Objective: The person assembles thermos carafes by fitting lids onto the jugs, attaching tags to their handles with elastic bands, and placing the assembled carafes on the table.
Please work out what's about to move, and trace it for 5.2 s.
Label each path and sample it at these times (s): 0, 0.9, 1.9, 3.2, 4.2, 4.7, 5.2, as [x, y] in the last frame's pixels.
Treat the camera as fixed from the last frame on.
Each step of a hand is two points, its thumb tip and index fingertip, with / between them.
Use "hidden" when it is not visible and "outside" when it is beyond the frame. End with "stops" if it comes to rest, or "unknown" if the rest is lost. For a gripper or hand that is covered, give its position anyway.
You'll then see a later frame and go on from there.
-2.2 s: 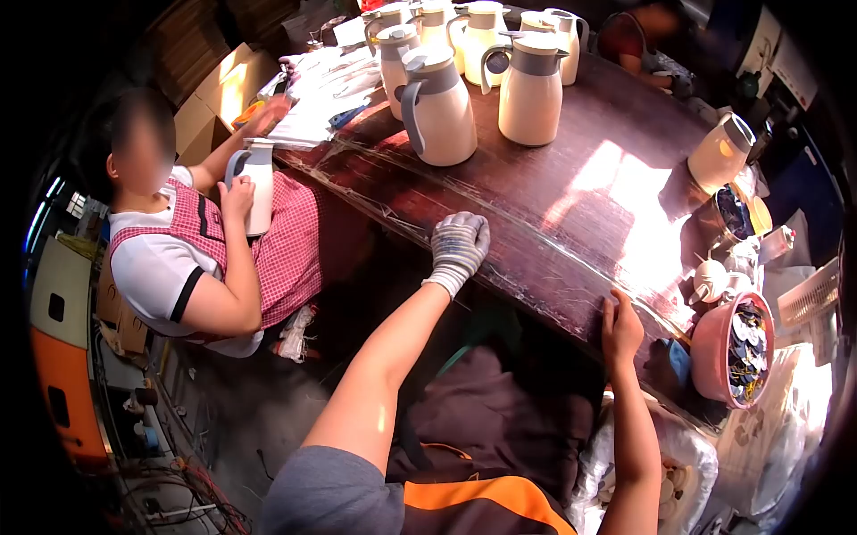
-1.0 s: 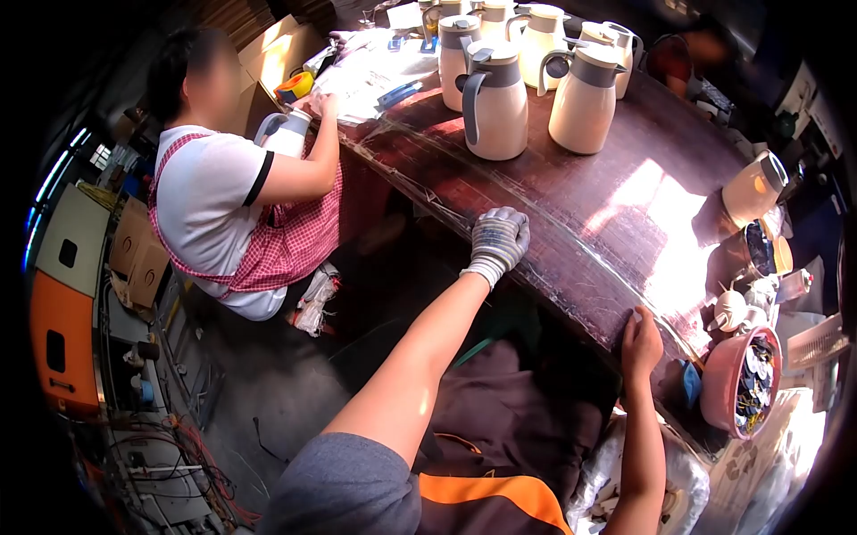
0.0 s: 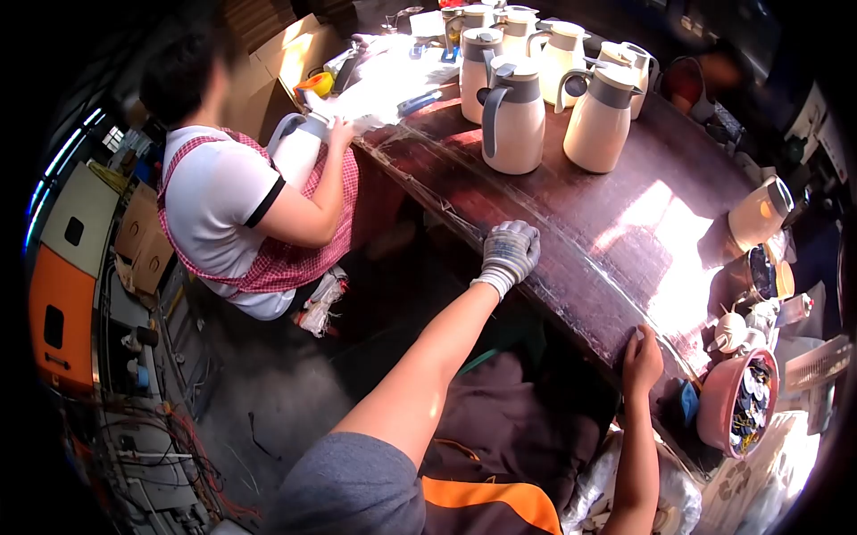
cream thermos jug with grey handle: [758, 214] [758, 214] [758, 214] [758, 214] [741, 185] [544, 416] [527, 436]
left hand: [536, 238]/[533, 235] [536, 239]/[536, 235] [536, 241]/[537, 237] [538, 242]/[539, 237] [537, 247]/[540, 237] [568, 382]/[582, 359] [543, 429]/[557, 407]
right hand: [638, 335]/[643, 325] [637, 335]/[644, 323] [641, 332]/[647, 322] [666, 291]/[675, 278] [760, 198]/[767, 189] [633, 458]/[659, 434] [611, 476]/[649, 454]

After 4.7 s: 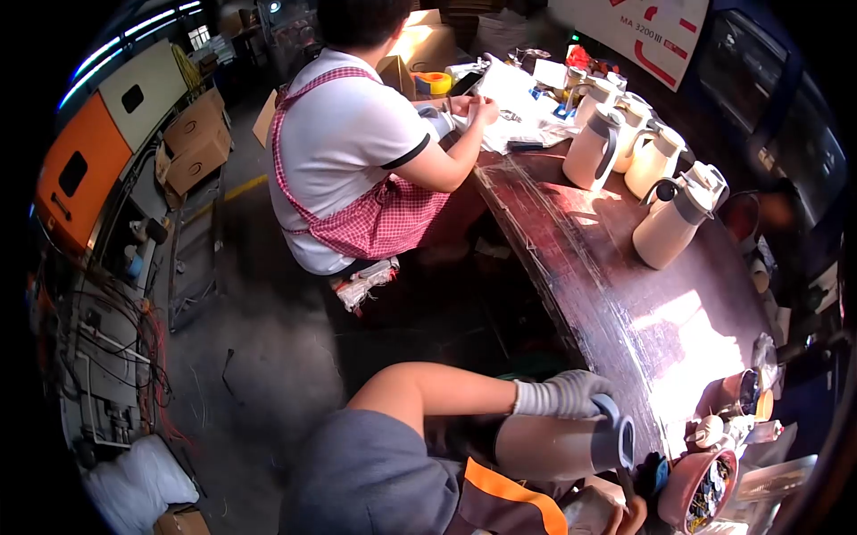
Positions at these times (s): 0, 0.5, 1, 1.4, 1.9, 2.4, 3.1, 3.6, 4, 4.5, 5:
cream thermos jug with grey handle: [562, 445] [539, 460] [538, 476] [542, 476] [518, 465] [524, 463] [535, 469] [501, 461] [521, 475] [536, 470] [563, 444]
white round carafe lid: hidden hidden hidden [599, 478] [556, 491] [572, 489] [584, 474] [530, 501] [571, 492] [594, 475] [624, 410]
left hand: [599, 418]/[612, 405] [565, 453]/[578, 439] [563, 473]/[578, 461] [553, 470]/[567, 459] [566, 455]/[582, 446] [554, 449]/[574, 446] [535, 504]/[569, 485] [538, 444]/[551, 435] [531, 503]/[554, 497] [565, 482]/[565, 478] [612, 419]/[602, 433]
right hand: [617, 499]/[641, 485] [596, 510]/[628, 501] [588, 519]/[626, 512] [573, 482]/[621, 463] [529, 510]/[565, 474] [542, 501]/[578, 468] [582, 463]/[596, 444] [523, 501]/[538, 475] [573, 488]/[585, 462] [595, 472]/[605, 448] [599, 480]/[596, 478]

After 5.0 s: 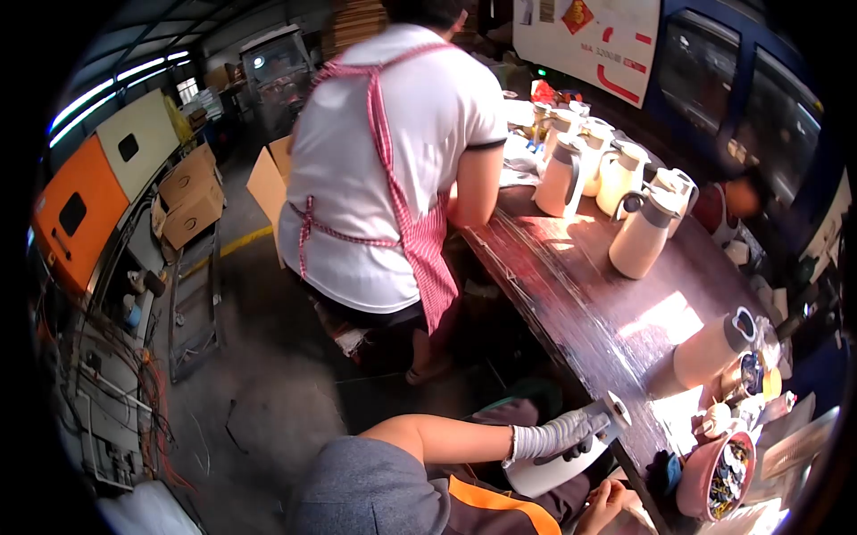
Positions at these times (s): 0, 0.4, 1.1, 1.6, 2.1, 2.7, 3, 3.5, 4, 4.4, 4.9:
cream thermos jug with grey handle: [562, 452] [570, 457] [580, 448] [577, 449] [568, 448] [562, 452] [564, 451] [558, 454] [557, 452] [557, 452] [551, 457]
white round carafe lid: [616, 409] [640, 425] [651, 413] [645, 414] [625, 403] [619, 407] [616, 406] [612, 402] [616, 405] stops
round blue and white tag with elastic band: hidden hidden hidden hidden hidden hidden [590, 423] [595, 450] [609, 446] [598, 445] [595, 433]
left hand: [604, 419]/[598, 435] [601, 443]/[600, 446] [610, 435]/[607, 440] [608, 437]/[605, 442] [602, 423]/[608, 425] [590, 436]/[593, 433] [587, 416]/[587, 411] [591, 447]/[601, 434] [580, 452]/[590, 440] [594, 424]/[594, 425] [599, 411]/[600, 420]
right hand: [605, 484]/[603, 483] [683, 499]/[682, 500] [735, 451]/[738, 451] [746, 451]/[748, 453] [714, 481]/[725, 473] [604, 443]/[602, 439] [634, 468]/[637, 454] [588, 457]/[600, 436] [604, 454]/[611, 446] [604, 448]/[606, 446] [604, 440]/[607, 436]

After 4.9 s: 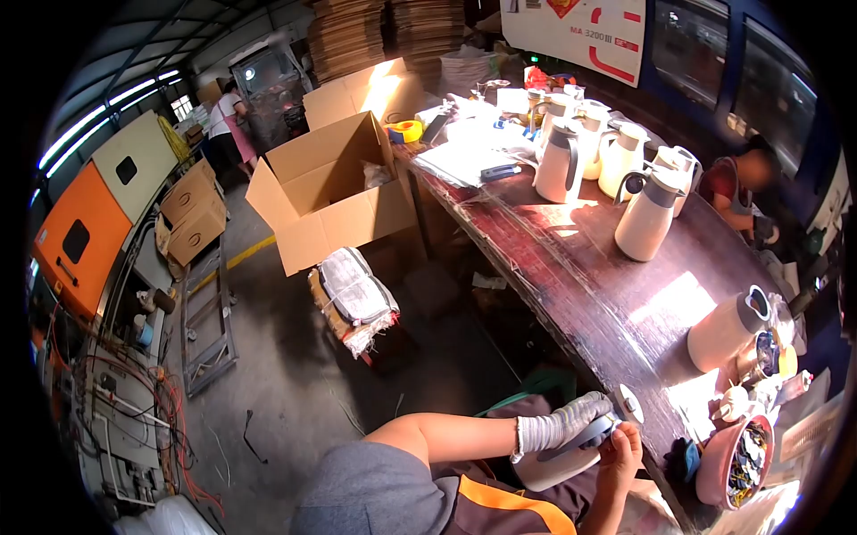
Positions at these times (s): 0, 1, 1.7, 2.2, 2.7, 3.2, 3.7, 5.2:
cream thermos jug with grey handle: [565, 451] [542, 449] [555, 263] [565, 194] stops
cream thermos jug with grey handle: [726, 329] [726, 329] [726, 329] [727, 329] [635, 381] [563, 455] [560, 470] [540, 470]
white round carafe lid: [629, 403] [598, 424] [578, 209] [577, 152] stops
white round carafe lid: hidden hidden hidden hidden hidden hidden [644, 525] [587, 478]
round blue and white tag with elastic band: [609, 425] [595, 485] [550, 250] [564, 193] stops
left hand: [611, 403]/[613, 412] [572, 431]/[574, 409] [556, 229]/[550, 224] [542, 194]/[545, 201] [643, 345]/[659, 312] [600, 447]/[601, 432] [586, 465]/[602, 451] [557, 446]/[577, 435]
right hand: [618, 433]/[621, 428] [593, 487]/[592, 487] [601, 463]/[610, 448] [726, 322]/[745, 308] [671, 427]/[682, 417] [614, 530]/[627, 534] [648, 532]/[660, 515] [564, 493]/[595, 451]

